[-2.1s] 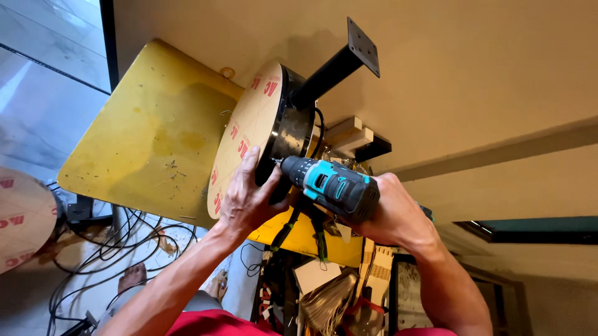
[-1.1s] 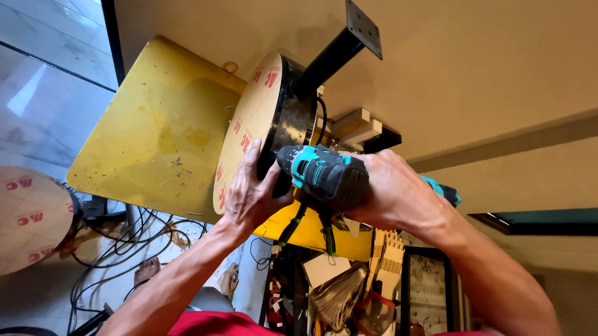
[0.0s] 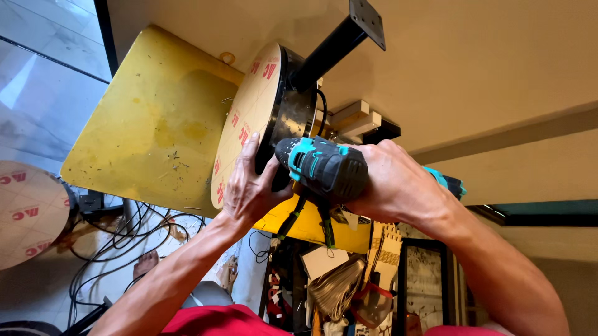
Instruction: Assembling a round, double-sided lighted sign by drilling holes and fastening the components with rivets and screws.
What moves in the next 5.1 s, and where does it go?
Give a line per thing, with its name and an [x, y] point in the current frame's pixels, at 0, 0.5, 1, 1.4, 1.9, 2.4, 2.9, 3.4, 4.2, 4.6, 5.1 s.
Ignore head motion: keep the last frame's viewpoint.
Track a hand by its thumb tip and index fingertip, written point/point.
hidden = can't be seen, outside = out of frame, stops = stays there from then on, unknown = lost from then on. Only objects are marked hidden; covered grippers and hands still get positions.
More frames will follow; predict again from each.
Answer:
round black sign with mounting arm: [271, 121] [272, 121] [271, 123] [270, 124] [271, 125] [272, 125] [272, 124] [282, 120] [291, 124] stops
teal and black cordless drill: [332, 170] [333, 171] [332, 173] [332, 175] [330, 175] [329, 174] [381, 181] [354, 188] [324, 176] stops
left hand: [289, 180]/[282, 151] [288, 181]/[281, 153] [287, 182]/[280, 154] [286, 182]/[280, 154] [286, 182]/[279, 155] [285, 183]/[278, 159] [286, 185]/[281, 152] [286, 185]/[281, 153] [294, 192]/[263, 165] [290, 189]/[274, 157] [287, 188]/[271, 154]
right hand: [349, 188]/[348, 182] [349, 193]/[349, 187] [347, 190]/[344, 187] [344, 190]/[343, 185] [337, 194]/[341, 186] [333, 191]/[333, 189] [385, 213]/[377, 192] [327, 180]/[337, 179] [305, 171]/[312, 171] [302, 177]/[308, 177] [359, 197]/[356, 196]

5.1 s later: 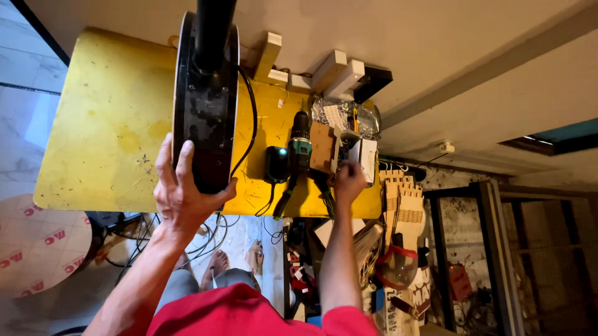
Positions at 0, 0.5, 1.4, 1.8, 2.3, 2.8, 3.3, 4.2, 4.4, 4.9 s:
round black sign with mounting arm: [206, 101] [208, 103] [202, 104] [200, 104] [182, 107] [190, 94] [192, 94] [190, 95] [186, 95] [178, 97]
black and green hand rivet gun: [305, 187] [305, 187] [305, 187] [305, 187] [305, 187] [305, 187] [269, 198] [109, 232] hidden hidden
small metal rivet: hidden hidden [357, 148] [209, 150] [195, 138] [195, 138] [195, 138] [195, 138] [195, 138] hidden
left hand: [231, 175]/[190, 143] [232, 178]/[189, 145] [230, 180]/[190, 150] [230, 181]/[203, 150] [228, 179]/[199, 143] [226, 165]/[199, 133] [229, 166]/[201, 133] [235, 167]/[202, 134] [235, 164]/[200, 132] [226, 163]/[204, 136]
right hand: [345, 164]/[342, 163] [343, 164]/[338, 162] [363, 146]/[368, 146] [200, 153]/[200, 152] [214, 151]/[190, 135] [296, 197]/[314, 186] [295, 182]/[308, 181] [264, 232]/[267, 237] [231, 213]/[236, 202] [190, 186]/[212, 187]

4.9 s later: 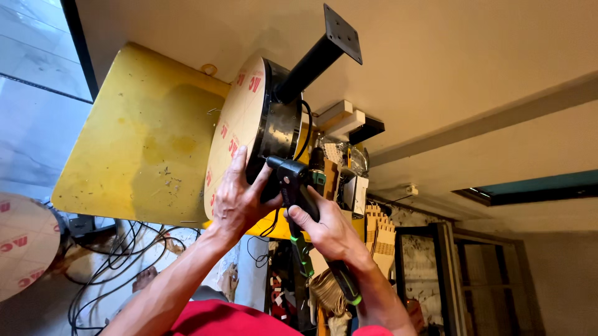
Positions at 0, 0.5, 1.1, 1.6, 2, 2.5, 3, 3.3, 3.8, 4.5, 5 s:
black and green hand rivet gun: [303, 205] [300, 194] [223, 203] [215, 187] [243, 185] [243, 200] [237, 185] [240, 200] [250, 222] [310, 229] [371, 250]
left hand: [279, 186]/[272, 162] [280, 186]/[268, 164] [282, 183]/[268, 162] [337, 267]/[309, 217] [341, 247]/[326, 241] [317, 218]/[332, 224] [339, 236]/[325, 228] [309, 220]/[324, 220] [319, 243]/[305, 216] [332, 247]/[321, 229] [283, 203]/[269, 151]
right hand: [287, 204]/[289, 206] [293, 199]/[302, 182] [291, 193]/[302, 196] [295, 195]/[302, 193] [287, 192]/[299, 196] [295, 191]/[308, 198] [288, 186]/[302, 194] [288, 196]/[308, 195] [284, 197]/[295, 201] [290, 193]/[304, 198] [339, 228]/[345, 236]

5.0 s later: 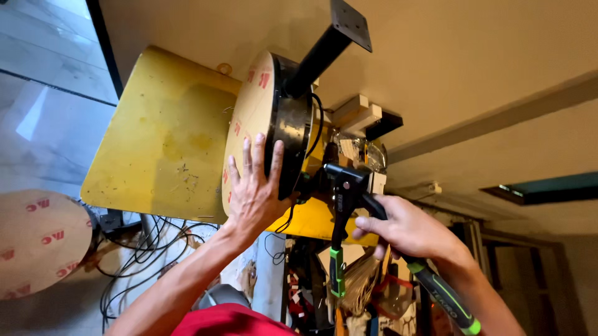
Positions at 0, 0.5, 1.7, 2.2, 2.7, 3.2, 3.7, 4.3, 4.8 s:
round black sign with mounting arm: [272, 126] [276, 123] [277, 129] [272, 141] [244, 150] [259, 149] [277, 146] stops
black and green hand rivet gun: [363, 215] [352, 239] [370, 205] stops
left hand: [296, 195]/[281, 142] [297, 188]/[281, 141] [295, 194]/[278, 155] [288, 213]/[265, 178] [211, 203]/[182, 137] [191, 186]/[184, 171] [279, 224]/[251, 174] [299, 207]/[264, 158] [296, 204]/[267, 160]
right hand: [353, 219]/[359, 227] [332, 233]/[330, 238] [342, 208]/[342, 201] [292, 102]/[311, 95] [293, 118]/[301, 103] [320, 87]/[347, 76] [317, 82]/[353, 79] [301, 98]/[349, 68] [322, 154]/[312, 139]

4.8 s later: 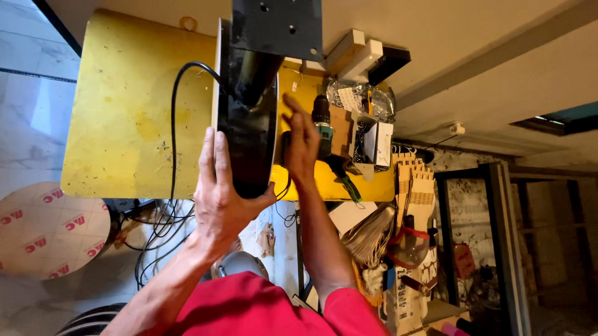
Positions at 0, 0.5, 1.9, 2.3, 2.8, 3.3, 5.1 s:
round black sign with mounting arm: [248, 112] [196, 121] [263, 116] [258, 101] [252, 100] [257, 104] [236, 97]
teal and black cordless drill: [321, 133] [321, 133] [321, 133] [321, 133] [321, 133] [321, 133] [390, 138]
left hand: [270, 179]/[219, 134] [222, 199]/[144, 153] [280, 185]/[243, 162] [284, 162]/[250, 148] [268, 126]/[222, 88] [263, 107]/[222, 74] [265, 106]/[223, 75]
right hand: [296, 116]/[285, 98] [250, 128]/[254, 112] [314, 126]/[296, 89] [291, 103]/[296, 70] [279, 102]/[284, 74] [348, 123]/[348, 114] [382, 160]/[376, 120]

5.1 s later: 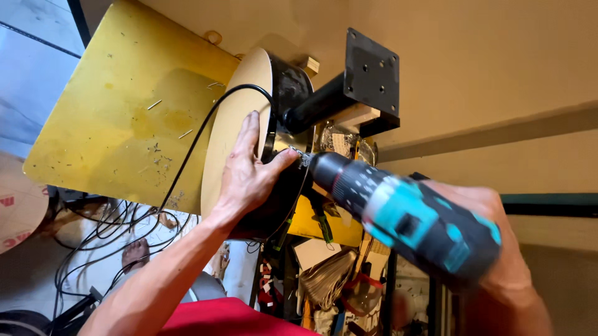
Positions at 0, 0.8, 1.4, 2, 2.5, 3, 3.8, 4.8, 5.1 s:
teal and black cordless drill: [411, 219] [361, 171] [352, 173] [353, 173] [350, 175] [350, 176] [350, 178] [347, 177] [335, 171]
left hand: [293, 152]/[255, 110] [284, 153]/[255, 111] [283, 153]/[254, 111] [284, 149]/[255, 111] [284, 150]/[254, 111] [284, 150]/[254, 112] [285, 149]/[254, 111] [285, 148]/[254, 110] [279, 156]/[253, 114]
right hand: [398, 234]/[398, 197] [364, 198]/[359, 175] [382, 196]/[376, 193] [373, 193]/[369, 192] [372, 196]/[376, 194] [372, 192]/[370, 195] [370, 194]/[367, 195] [367, 195]/[361, 192] [349, 192]/[346, 191]

